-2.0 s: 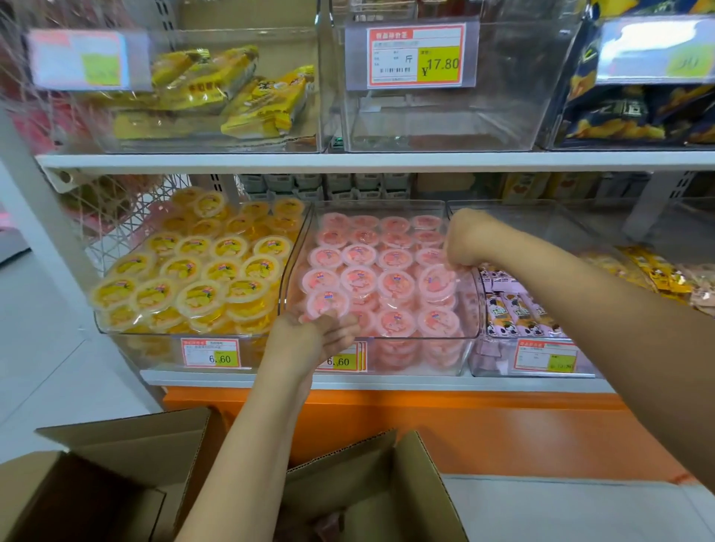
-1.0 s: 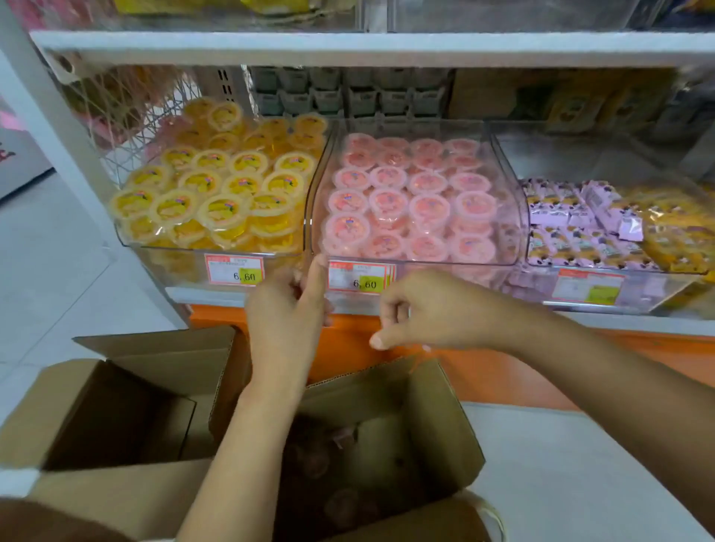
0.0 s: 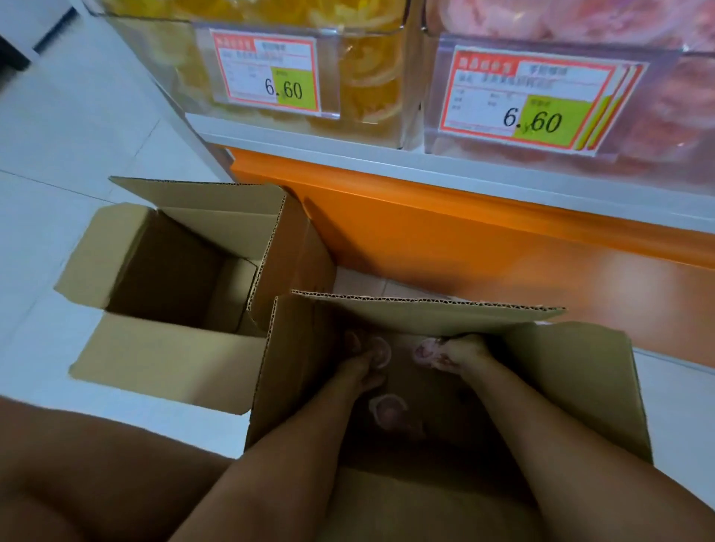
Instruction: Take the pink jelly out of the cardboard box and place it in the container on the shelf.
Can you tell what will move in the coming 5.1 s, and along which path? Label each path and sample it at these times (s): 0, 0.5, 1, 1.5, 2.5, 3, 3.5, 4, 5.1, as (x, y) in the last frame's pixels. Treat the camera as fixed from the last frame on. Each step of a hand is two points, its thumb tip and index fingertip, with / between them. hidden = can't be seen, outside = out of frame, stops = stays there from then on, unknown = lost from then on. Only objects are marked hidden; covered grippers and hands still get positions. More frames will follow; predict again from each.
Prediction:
pink jelly cup: (378, 353) (397, 369) (448, 350) outside outside outside outside stops
pink jelly cup: (428, 353) (446, 373) (651, 342) outside outside outside outside stops
pink jelly cup: (411, 429) (411, 429) (411, 429) hidden hidden hidden hidden hidden (500, 410)
pink jelly cup: (388, 410) (388, 410) (388, 410) (388, 410) (388, 410) (388, 410) (388, 410) (393, 415) (440, 378)
left hand: (381, 352)/(378, 353) (391, 356)/(399, 359) (435, 375)/(450, 284) outside outside outside (613, 238)/(496, 280) (383, 408)/(380, 387) (439, 385)/(441, 383)
right hand: (434, 354)/(438, 351) (469, 372)/(464, 373) (681, 313)/(642, 310) outside outside outside (508, 356)/(577, 364) (442, 409)/(444, 400) (511, 390)/(495, 389)

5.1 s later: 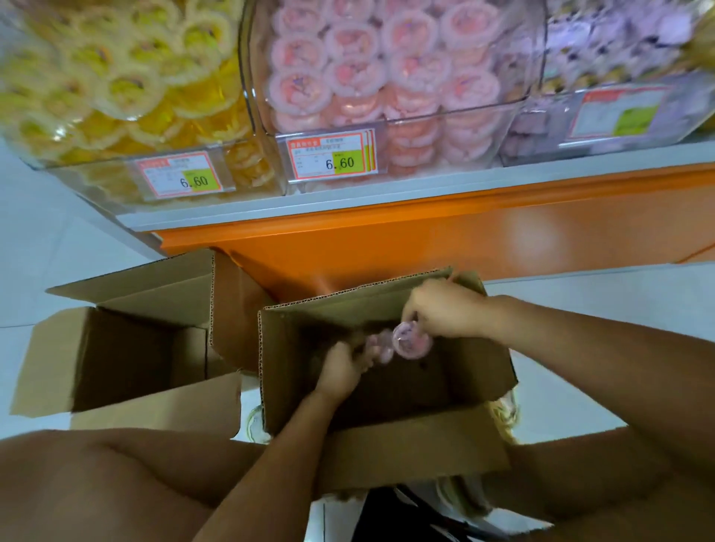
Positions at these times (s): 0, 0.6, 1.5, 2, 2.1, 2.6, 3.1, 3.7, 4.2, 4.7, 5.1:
pink jelly cup: (411, 340) (497, 138) (505, 59) (488, 62) (486, 59) hidden hidden hidden (479, 50) stops
pink jelly cup: (380, 348) (477, 200) (441, 133) (404, 113) (405, 109) (406, 61) outside outside outside stops
left hand: (380, 352)/(382, 351) (458, 236)/(452, 195) (442, 124)/(452, 134) (414, 121)/(416, 114) (412, 120)/(401, 100) (390, 58)/(403, 9) (241, 20)/(243, 28) outside/(247, 4) (269, 346)/(256, 324) (263, 351)/(263, 363) (261, 348)/(261, 359)
right hand: (418, 327)/(410, 332) (511, 163)/(506, 154) (525, 62)/(542, 64) (506, 69)/(497, 76) (506, 65)/(501, 71) (426, 79)/(437, 75) outside outside (323, 329)/(338, 329) (347, 351)/(349, 351) (344, 354)/(342, 354)

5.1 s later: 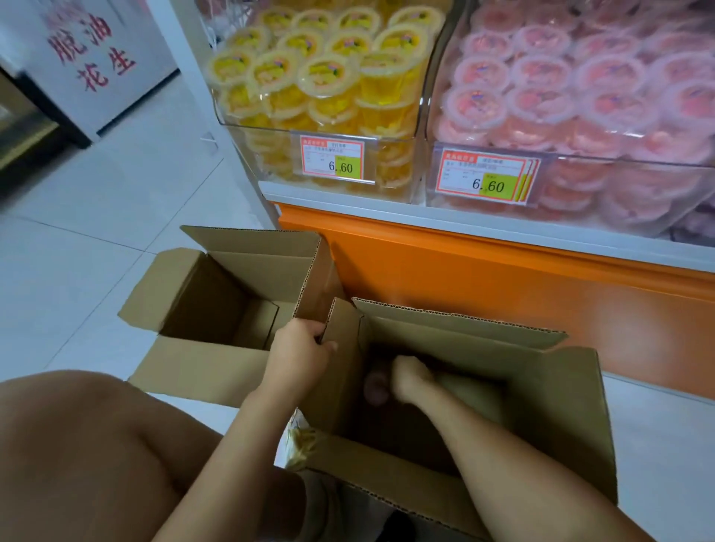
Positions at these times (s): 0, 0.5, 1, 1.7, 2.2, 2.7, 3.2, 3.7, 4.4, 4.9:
pink jelly cup: (377, 388) (418, 280) outside outside outside outside outside outside hidden hidden
wide open cardboard box: (447, 413) (447, 413) (447, 413) (447, 413) (447, 413) (447, 413) (410, 419) (229, 344) (63, 270) outside
narrow open cardboard box: (229, 307) (229, 307) (229, 307) (229, 307) (229, 307) (229, 307) (231, 328) (103, 303) outside outside
left hand: (333, 342)/(330, 353) (396, 301)/(399, 310) (479, 41)/(480, 62) (430, 37)/(449, 45) (472, 28)/(474, 21) (338, 282)/(321, 271) (254, 365)/(254, 364) (192, 317)/(174, 307) (10, 289)/outside outside
right hand: (401, 382)/(397, 382) (434, 275)/(454, 293) (569, 24)/(599, 11) outside outside (521, 333)/(577, 350) (527, 354)/(526, 364) (321, 312)/(321, 320) (126, 199)/(137, 169) outside

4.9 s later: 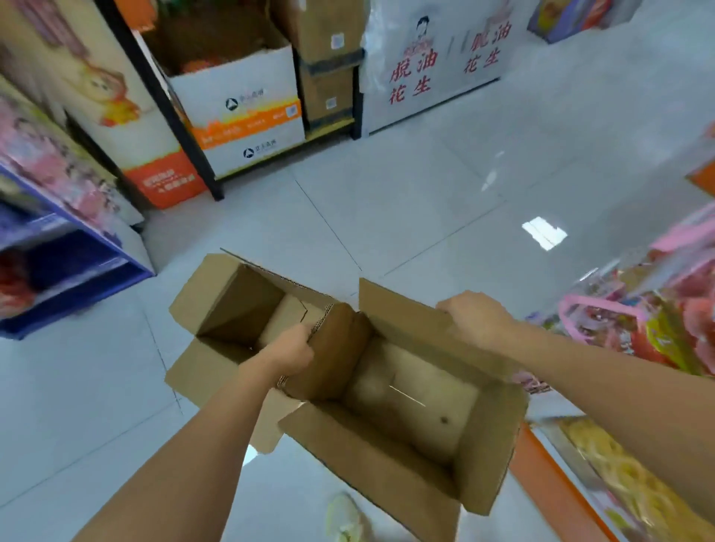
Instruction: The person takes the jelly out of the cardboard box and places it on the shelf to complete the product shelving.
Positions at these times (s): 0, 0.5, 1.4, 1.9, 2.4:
wide open cardboard box: (408, 402) (417, 272) (323, 224) (283, 233) (305, 205)
narrow open cardboard box: (255, 324) (232, 252) (195, 229) (182, 222) (182, 220)
left hand: (305, 353)/(317, 348) (261, 216)/(254, 226) unknown
right hand: (456, 326)/(445, 326) (436, 156)/(423, 163) (318, 129)/(312, 135) (276, 169)/(274, 168) (283, 154)/(279, 151)

